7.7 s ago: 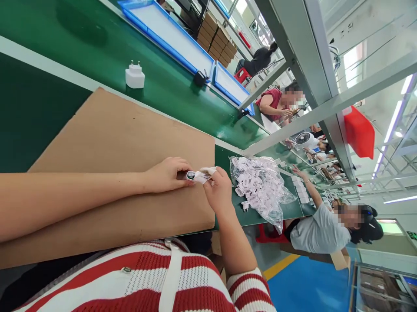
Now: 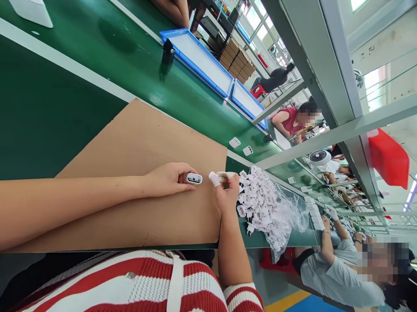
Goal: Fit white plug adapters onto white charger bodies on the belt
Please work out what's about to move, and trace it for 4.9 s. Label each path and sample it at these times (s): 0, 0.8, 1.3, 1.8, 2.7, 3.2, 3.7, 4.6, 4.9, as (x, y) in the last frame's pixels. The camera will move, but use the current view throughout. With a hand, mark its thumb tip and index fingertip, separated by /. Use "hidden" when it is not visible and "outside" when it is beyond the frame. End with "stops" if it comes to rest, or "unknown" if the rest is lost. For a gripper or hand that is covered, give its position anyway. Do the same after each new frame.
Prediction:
white charger body: (194, 179) (168, 176) (165, 174) (160, 173) (212, 133) (152, 96) stops
white plug adapter: (214, 178) (187, 177) (185, 175) (182, 175) (217, 131) (155, 86) stops
white charger body: (235, 142) (235, 142) (235, 142) (235, 142) (235, 142) (194, 115) (199, 159) (192, 175) (193, 175)
white plug adapter: hidden hidden hidden hidden hidden (231, 182) (214, 181) (204, 175) (204, 175)
left hand: (197, 187)/(197, 179) (194, 184)/(183, 183) (194, 184)/(183, 183) (193, 183)/(183, 183) (209, 137)/(207, 136) (198, 122)/(195, 100) (200, 162)/(197, 154) (199, 182)/(194, 181) (199, 182)/(193, 181)
right hand: (212, 176)/(215, 175) (201, 180)/(192, 173) (202, 180)/(193, 176) (203, 181)/(193, 180) (235, 190)/(237, 186) (236, 182)/(236, 182) (223, 183)/(222, 180) (210, 181)/(200, 172) (208, 180)/(199, 172)

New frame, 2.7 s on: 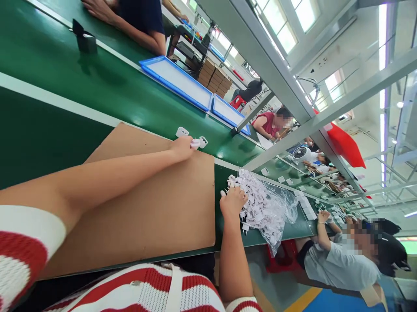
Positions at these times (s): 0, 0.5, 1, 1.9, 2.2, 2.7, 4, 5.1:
white charger body: (194, 145) (140, 122) stops
white plug adapter: (197, 142) (142, 115) stops
white charger body: (182, 133) (179, 131) (189, 170) (182, 186) (183, 186) (188, 151) (144, 116) (144, 116)
white plug adapter: hidden (222, 188) (206, 190) (195, 185) (195, 185) (191, 148) (146, 109) (146, 109)
white charger body: (203, 141) (203, 141) (203, 141) (203, 141) (203, 141) (203, 141) hidden (187, 190)
white plug adapter: hidden hidden hidden hidden hidden hidden (209, 180) (198, 188)
left hand: (194, 148)/(193, 148) (182, 137)/(177, 118) (188, 172)/(185, 165) (190, 190)/(185, 191) (190, 190)/(184, 191) (190, 157)/(187, 154) unknown
right hand: (226, 194)/(227, 189) (225, 186)/(225, 186) (213, 188)/(211, 186) (199, 187)/(190, 181) (199, 188)/(189, 182) (217, 188)/(221, 181) (226, 184)/(224, 181) (204, 191)/(192, 187)

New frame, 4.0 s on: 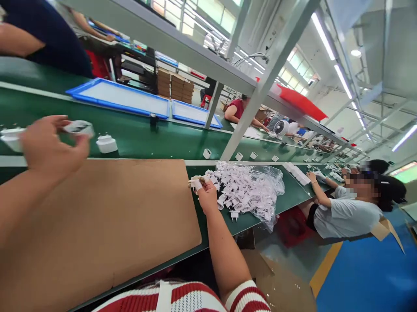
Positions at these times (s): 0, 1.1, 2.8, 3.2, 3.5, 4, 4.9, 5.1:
white charger body: hidden (160, 201) (86, 146) stops
white plug adapter: (196, 184) (187, 195) (81, 138) stops
white charger body: (207, 153) (207, 153) (172, 151) (148, 164) (143, 191) (102, 195) (139, 154) (135, 146)
white plug adapter: hidden hidden (187, 187) (175, 181) (152, 183) (105, 192) (143, 151) (136, 141)
right hand: (193, 180)/(194, 178) (172, 196)/(158, 196) (181, 192)/(178, 184) (179, 180)/(181, 176) (175, 183)/(178, 178) (173, 193)/(159, 188) (203, 180)/(201, 171) (203, 180)/(200, 172)

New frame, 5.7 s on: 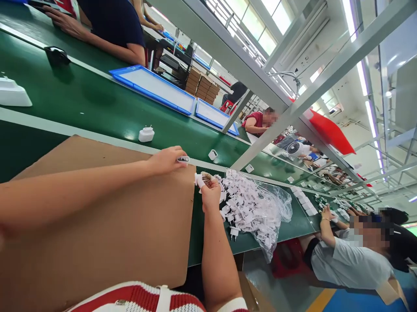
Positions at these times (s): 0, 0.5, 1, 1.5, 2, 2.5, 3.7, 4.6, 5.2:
white charger body: (183, 159) (181, 189) (177, 191) (175, 189) (173, 189) (171, 188) (14, 97) stops
white plug adapter: (199, 179) (176, 185) (163, 187) (174, 187) (179, 187) (167, 183) (6, 85) stops
white charger body: (213, 155) (213, 155) (213, 155) (213, 155) (213, 155) (213, 155) (150, 135) (164, 188) (156, 190)
white plug adapter: hidden hidden hidden hidden hidden hidden (206, 179) (186, 186) (178, 187)
left hand: (187, 165)/(185, 162) (175, 193)/(173, 193) (174, 194)/(169, 197) (177, 191)/(174, 190) (184, 194)/(178, 194) (182, 193)/(174, 195) (153, 140)/(153, 124) (169, 195)/(172, 187) (167, 193)/(161, 195)
right hand: (197, 176)/(200, 174) (180, 186)/(181, 182) (187, 190)/(176, 192) (183, 186)/(187, 177) (188, 190)/(181, 183) (191, 188)/(184, 184) (199, 179)/(207, 174) (179, 186)/(182, 179) (179, 189)/(166, 184)

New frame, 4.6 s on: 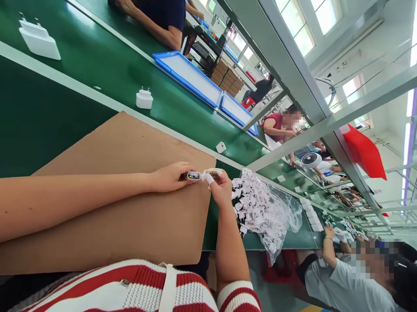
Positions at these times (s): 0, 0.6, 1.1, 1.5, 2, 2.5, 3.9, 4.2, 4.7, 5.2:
white charger body: (193, 175) (185, 176) (187, 174) (190, 173) (201, 148) (190, 131) stops
white plug adapter: (206, 177) (197, 176) (197, 173) (194, 170) (204, 145) (192, 125) stops
white charger body: (221, 147) (221, 147) (221, 147) (221, 147) (221, 147) hidden (192, 175) (193, 175) stops
white plug adapter: hidden hidden hidden hidden hidden (230, 176) (200, 176) (201, 174) (201, 172) (201, 170)
left hand: (195, 182)/(196, 176) (193, 180)/(187, 181) (195, 181)/(189, 180) (188, 178)/(190, 171) (205, 151)/(199, 151) (196, 134)/(198, 120) (199, 181)/(194, 181) (198, 181)/(193, 181) (198, 180)/(193, 181) (195, 183)/(204, 171)
right hand: (205, 176)/(208, 170) (203, 179)/(192, 171) (202, 179)/(197, 180) (199, 179)/(194, 179) (235, 183)/(233, 175) (229, 180)/(230, 174) (203, 177)/(199, 174) (206, 176)/(198, 169) (205, 177)/(199, 177) (201, 177)/(199, 176)

